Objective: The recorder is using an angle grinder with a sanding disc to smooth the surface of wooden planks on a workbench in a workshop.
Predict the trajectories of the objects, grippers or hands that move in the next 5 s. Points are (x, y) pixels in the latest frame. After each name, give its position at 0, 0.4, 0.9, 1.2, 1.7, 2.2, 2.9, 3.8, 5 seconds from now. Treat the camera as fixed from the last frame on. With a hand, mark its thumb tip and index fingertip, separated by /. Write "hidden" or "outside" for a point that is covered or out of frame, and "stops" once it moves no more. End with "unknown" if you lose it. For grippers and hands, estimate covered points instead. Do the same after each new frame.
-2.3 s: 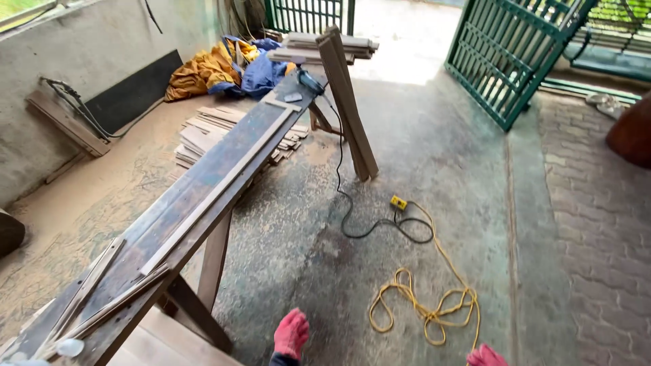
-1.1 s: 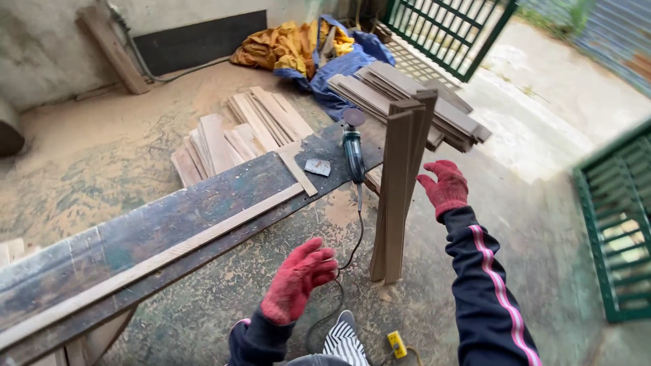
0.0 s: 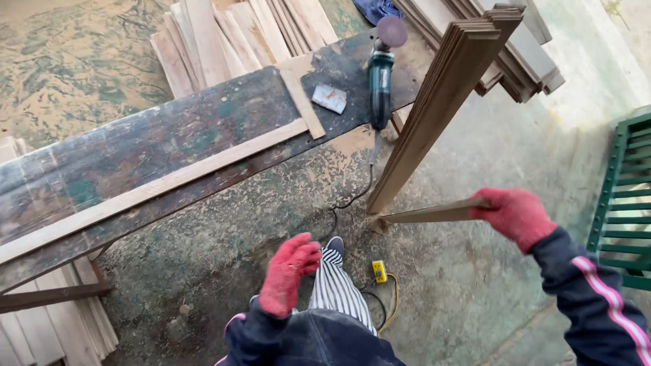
long pale wooden plank: (435, 213) (296, 269) outside (128, 229) (127, 213) (140, 212) (147, 216) (119, 223) (119, 223)
teal angle grinder with sanding disc: (380, 81) (380, 81) (380, 81) (380, 81) (380, 81) (380, 81) (380, 81) (356, 145) (174, 265)
left hand: (307, 251)/(308, 239) (307, 337)/(315, 323) (121, 317)/(137, 291) (162, 221)/(171, 223) (159, 247)/(161, 247) (158, 256)/(138, 252) (193, 234)/(161, 229) (244, 193)/(226, 174) (131, 292)/(148, 273)

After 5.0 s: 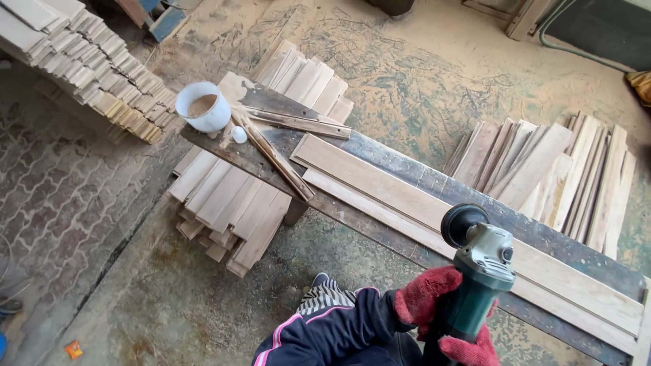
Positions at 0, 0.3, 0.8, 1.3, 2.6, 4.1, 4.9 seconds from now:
teal angle grinder with sanding disc: (474, 285) (471, 292) (460, 252) (414, 215) (405, 213) (322, 165) (432, 229)
left hand: (456, 280)/(472, 278) (452, 279)/(471, 282) (466, 294)/(471, 268) (423, 252)/(414, 234) (415, 245)/(407, 229) (344, 194)/(335, 187) (433, 256)/(424, 245)
right hand: (445, 347)/(439, 308) (435, 344)/(437, 311) (432, 310)/(434, 287) (390, 266)/(399, 261) (387, 255)/(394, 251) (311, 203)/(326, 200) (406, 267)/(420, 265)

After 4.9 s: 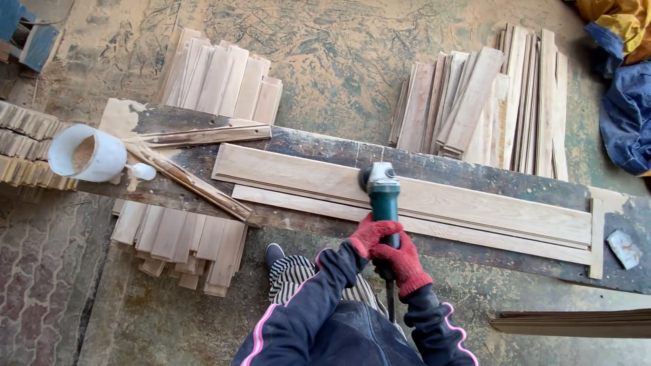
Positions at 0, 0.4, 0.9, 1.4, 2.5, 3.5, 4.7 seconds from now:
teal angle grinder with sanding disc: (384, 203) (420, 210) (373, 202) (302, 196) (349, 190) (318, 180) (275, 178)
left hand: (397, 225)/(387, 215) (430, 237)/(423, 227) (383, 227)/(381, 216) (322, 214)/(319, 206) (367, 210)/(357, 202) (333, 203)/(332, 197) (298, 191)/(295, 188)
right hand: (371, 249)/(385, 241) (405, 253)/(412, 244) (362, 246)/(368, 234) (296, 243)/(306, 233) (340, 236)/(352, 229) (315, 225)/(322, 214) (262, 222)/(278, 212)

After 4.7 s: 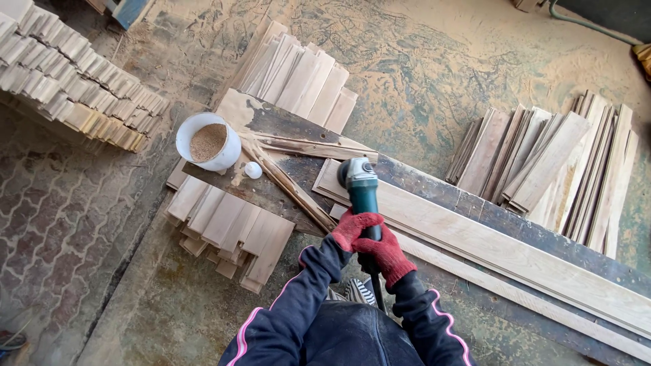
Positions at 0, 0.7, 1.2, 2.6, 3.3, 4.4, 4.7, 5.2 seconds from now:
teal angle grinder with sanding disc: (363, 197) (401, 214) (414, 219) (337, 197) (408, 219) (361, 216) (340, 209) (425, 246)
left hand: (377, 215)/(368, 208) (413, 229)/(402, 220) (426, 232)/(415, 225) (356, 204)/(351, 202) (421, 235)/(412, 227) (377, 229)/(368, 222) (360, 221)/(353, 216) (436, 268)/(428, 259)
right hand: (353, 244)/(365, 236) (388, 258)/(399, 252) (411, 269)/(421, 263) (331, 247)/(342, 239) (396, 264)/(401, 260) (353, 266)/(364, 259) (334, 261)/(347, 254) (406, 290)/(408, 286)

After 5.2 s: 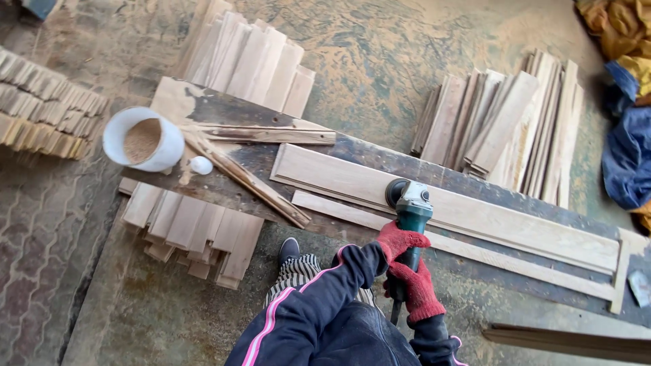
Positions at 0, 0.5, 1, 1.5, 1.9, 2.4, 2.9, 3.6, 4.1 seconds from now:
teal angle grinder with sanding disc: (411, 221) (391, 216) (404, 204) (333, 188) (440, 221) (424, 221) (446, 228) (358, 197) (311, 190)
left hand: (422, 241)/(415, 233) (407, 238)/(402, 229) (418, 225)/(409, 217) (345, 200)/(343, 200) (447, 237)/(440, 227) (436, 240)/(428, 231) (457, 249)/(447, 241) (374, 209)/(363, 203) (335, 197)/(326, 193)
right hand: (394, 266)/(396, 261) (384, 266)/(389, 255) (393, 252)/(395, 245) (344, 241)/(343, 216) (425, 262)/(425, 252) (410, 266)/(412, 256) (427, 271)/(426, 266) (352, 250)/(362, 242) (311, 245)/(322, 236)

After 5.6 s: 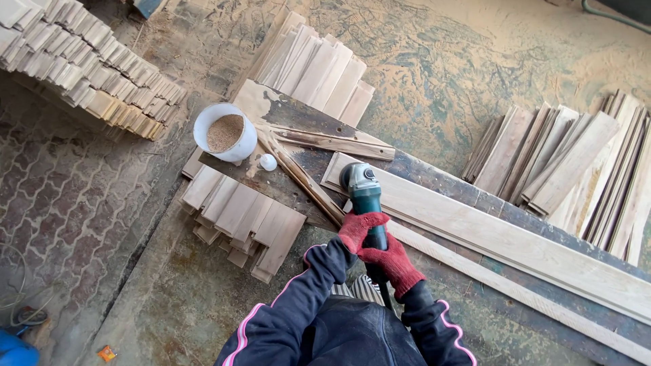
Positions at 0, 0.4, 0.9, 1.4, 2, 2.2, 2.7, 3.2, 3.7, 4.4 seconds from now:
teal angle grinder with sanding disc: (366, 201) (418, 221) (352, 193) (432, 217) (388, 190) (364, 181) (426, 209) (469, 244) (408, 215) (446, 235)
left hand: (384, 216)/(375, 212) (428, 244)/(417, 231) (370, 206)/(361, 204) (440, 234)/(430, 224) (400, 203)/(388, 197) (378, 193)/(368, 188) (434, 223)/(422, 213) (478, 265)/(468, 255) (417, 232)/(405, 222) (453, 257)/(443, 247)
right hand: (359, 254)/(370, 246) (395, 268)/(406, 265) (347, 245)/(358, 235) (418, 263)/(426, 258) (382, 237)/(391, 233) (364, 229)/(372, 223) (417, 257)/(423, 252) (447, 285)/(447, 280) (393, 262)/(402, 257) (423, 279)/(426, 273)

